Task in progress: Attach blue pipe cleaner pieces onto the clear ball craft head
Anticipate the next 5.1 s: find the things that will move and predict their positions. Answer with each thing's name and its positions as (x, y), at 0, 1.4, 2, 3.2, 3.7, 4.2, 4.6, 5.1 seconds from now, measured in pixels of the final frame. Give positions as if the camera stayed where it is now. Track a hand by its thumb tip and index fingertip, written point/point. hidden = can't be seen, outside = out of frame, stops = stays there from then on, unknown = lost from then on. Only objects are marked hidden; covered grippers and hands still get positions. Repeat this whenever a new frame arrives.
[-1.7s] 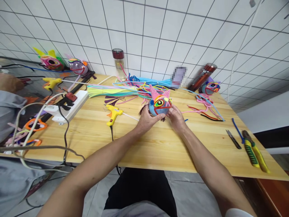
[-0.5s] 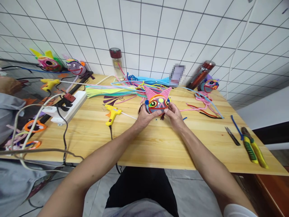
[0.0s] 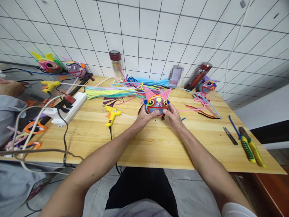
clear ball craft head with pink ears: (157, 105) (157, 105) (157, 105) (155, 107) (156, 106) (156, 102) (157, 99) (157, 99)
short dark blue pipe cleaner piece: (183, 119) (183, 119) (183, 119) (183, 119) (183, 119) (183, 119) (180, 121) (185, 97)
left hand: (159, 111)/(153, 103) (160, 112)/(153, 104) (160, 111)/(152, 103) (158, 112)/(152, 105) (159, 112)/(152, 104) (154, 109)/(147, 103) (146, 105)/(148, 104) (152, 108)/(151, 107)
right hand: (163, 109)/(162, 104) (163, 109)/(161, 104) (163, 109)/(161, 103) (162, 108)/(161, 105) (191, 96)/(189, 94) unknown

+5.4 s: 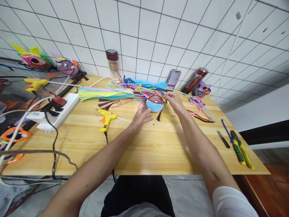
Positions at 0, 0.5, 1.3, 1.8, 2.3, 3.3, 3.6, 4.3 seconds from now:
clear ball craft head with pink ears: (155, 102) (156, 106) (158, 113) (156, 112) (155, 111) (155, 110) (155, 110) (154, 107)
short dark blue pipe cleaner piece: (163, 93) (152, 102) (164, 109) (157, 119) (154, 123) (143, 126) (144, 125) (148, 123)
right hand: (163, 97)/(164, 97) (162, 104)/(162, 104) (170, 109)/(169, 108) (170, 113)/(163, 111) (164, 116)/(160, 114) (163, 117)/(160, 118) (162, 118)/(160, 119) (163, 116)/(163, 115)

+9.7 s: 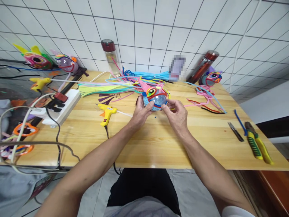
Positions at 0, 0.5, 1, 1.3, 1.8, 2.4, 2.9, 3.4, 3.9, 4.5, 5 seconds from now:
left hand: (154, 101)/(150, 96) (153, 101)/(150, 94) (154, 101)/(151, 91) (154, 100)/(154, 91) (153, 101)/(155, 92) (153, 101)/(154, 91) (155, 101)/(153, 89) (155, 101)/(154, 89) (154, 101)/(154, 91) (154, 102)/(152, 90) (153, 102)/(151, 95)

